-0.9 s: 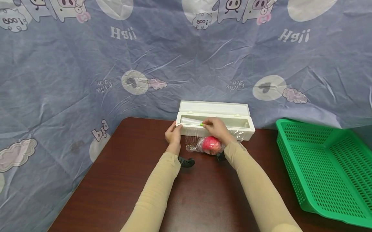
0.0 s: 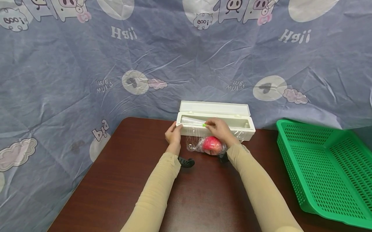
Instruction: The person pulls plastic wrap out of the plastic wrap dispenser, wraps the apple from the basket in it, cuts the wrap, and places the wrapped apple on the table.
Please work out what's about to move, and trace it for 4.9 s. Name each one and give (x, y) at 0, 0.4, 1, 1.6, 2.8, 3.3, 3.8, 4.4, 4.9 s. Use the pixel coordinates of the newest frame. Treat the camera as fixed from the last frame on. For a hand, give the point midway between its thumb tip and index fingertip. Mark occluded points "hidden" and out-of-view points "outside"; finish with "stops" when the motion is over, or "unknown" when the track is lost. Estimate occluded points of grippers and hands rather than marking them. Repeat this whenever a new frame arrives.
small green slide cutter: (205, 125) (211, 125) (216, 126) (224, 127) (243, 128) (247, 128) (250, 129) stops
right hand: (210, 125) (217, 126) (221, 126) (230, 127) (249, 128) (253, 128) (257, 128) stops

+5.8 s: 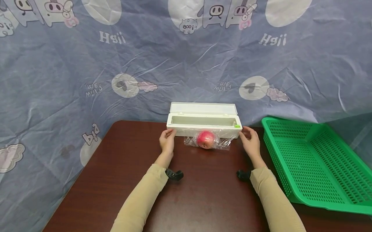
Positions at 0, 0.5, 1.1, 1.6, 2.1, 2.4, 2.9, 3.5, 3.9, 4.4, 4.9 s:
red apple: (206, 140) (206, 140) (206, 139) (206, 142) (207, 149) (207, 152) (206, 157) (204, 162) (205, 164) (205, 165) (205, 167)
clear plastic wrap sheet: (207, 139) (208, 139) (207, 139) (206, 141) (207, 146) (207, 148) (206, 153) (204, 159) (204, 160) (204, 163) (204, 165)
left hand: (179, 130) (193, 133) (204, 137) (203, 144) (203, 151) (204, 154) (203, 159) (201, 164) stops
right hand: (246, 130) (236, 132) (219, 140) (219, 145) (219, 152) (220, 155) (219, 159) (217, 164) stops

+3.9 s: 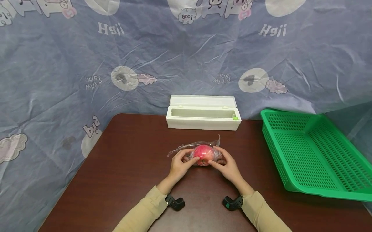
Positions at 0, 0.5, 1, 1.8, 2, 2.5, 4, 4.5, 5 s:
left hand: (201, 155) (200, 155) (199, 154) (198, 152) (198, 152) (196, 151) (182, 144) (177, 141) (177, 137)

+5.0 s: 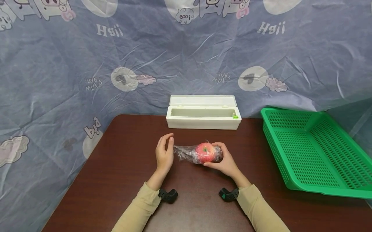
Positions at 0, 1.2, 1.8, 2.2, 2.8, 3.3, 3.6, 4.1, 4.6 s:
red apple: (205, 153) (202, 150) (199, 150) (199, 151) (197, 151) (197, 150) (196, 151) (199, 153) (199, 153)
left hand: (177, 137) (197, 142) (195, 142) (200, 143) (198, 142) (197, 142) (197, 142) (200, 144) (201, 144)
right hand: (213, 154) (210, 151) (207, 152) (207, 153) (215, 144) (219, 144) (224, 143) (229, 142) (231, 139)

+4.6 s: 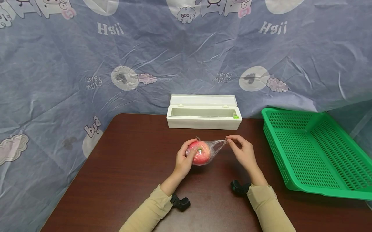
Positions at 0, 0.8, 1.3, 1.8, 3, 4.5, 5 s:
left hand: (201, 144) (207, 149) (205, 149) (205, 147) (196, 145) (203, 140) (206, 145)
right hand: (232, 139) (215, 141) (213, 142) (217, 142) (214, 145) (203, 147) (207, 146)

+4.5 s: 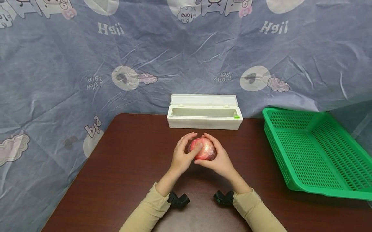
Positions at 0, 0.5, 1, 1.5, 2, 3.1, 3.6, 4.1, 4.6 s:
red apple: (202, 149) (204, 148) (201, 141) (207, 145) (214, 151) (207, 142) (207, 141) (204, 146) (204, 144)
clear plastic wrap sheet: (203, 149) (205, 148) (204, 141) (210, 145) (215, 150) (208, 141) (207, 140) (204, 145) (204, 143)
left hand: (204, 140) (207, 145) (201, 139) (207, 144) (213, 150) (203, 141) stops
right hand: (204, 147) (208, 146) (220, 137) (216, 137) (221, 139) (214, 141) (214, 141) (211, 145) (219, 135)

